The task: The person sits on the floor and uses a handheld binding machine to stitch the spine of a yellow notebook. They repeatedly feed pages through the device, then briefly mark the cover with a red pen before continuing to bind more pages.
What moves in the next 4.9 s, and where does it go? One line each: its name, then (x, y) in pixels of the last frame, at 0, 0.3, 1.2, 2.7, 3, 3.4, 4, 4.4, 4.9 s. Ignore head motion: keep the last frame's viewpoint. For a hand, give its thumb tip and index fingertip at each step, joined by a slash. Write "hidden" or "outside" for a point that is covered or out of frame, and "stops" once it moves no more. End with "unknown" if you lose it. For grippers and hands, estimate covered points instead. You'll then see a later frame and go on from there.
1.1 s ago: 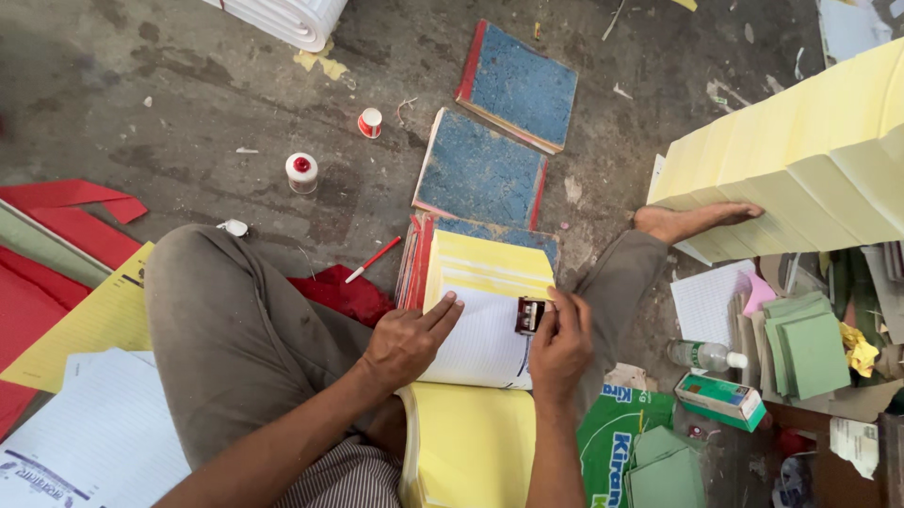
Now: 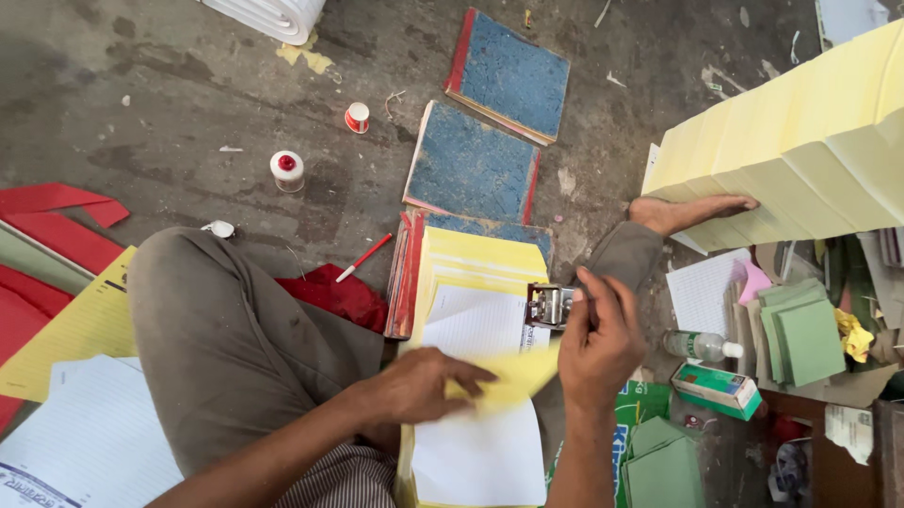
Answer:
metal handheld numbering stamp: (554, 306) (543, 312) (527, 319) (541, 320) (538, 319) (545, 304) (530, 317) (539, 310) (541, 314)
left hand: (471, 391)/(490, 365) (431, 317)/(454, 296) (427, 326)/(452, 302) (436, 317)/(459, 294) (468, 370)/(483, 340) (460, 385)/(482, 360) (456, 347)/(467, 320) (468, 368)/(482, 340) (467, 379)/(485, 350)
right hand: (581, 302)/(584, 282) (564, 299)/(567, 279) (549, 301)/(551, 282) (564, 307)/(566, 285) (562, 302)/(566, 279) (577, 304)/(581, 284) (551, 300)/(554, 277) (570, 301)/(575, 280) (569, 303)/(574, 280)

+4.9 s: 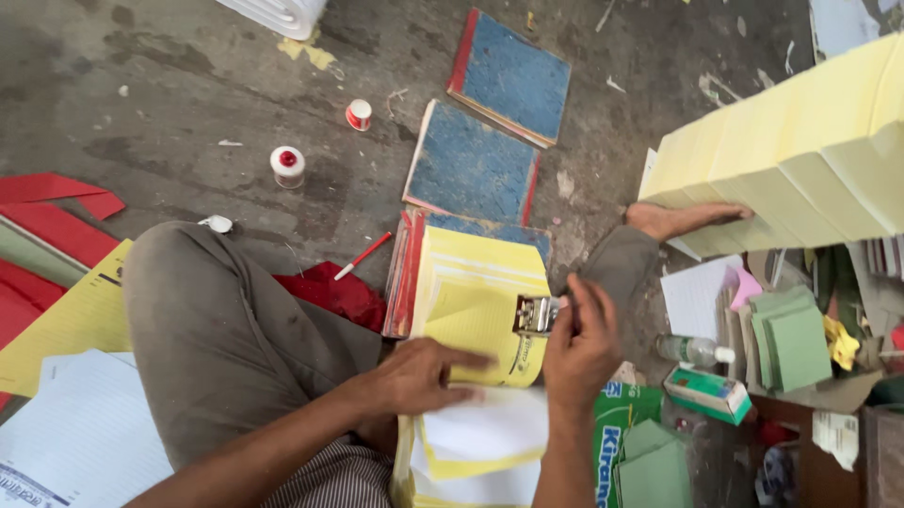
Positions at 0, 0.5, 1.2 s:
left hand: (461, 378)/(480, 348) (462, 352)/(472, 326) (436, 321)/(455, 301)

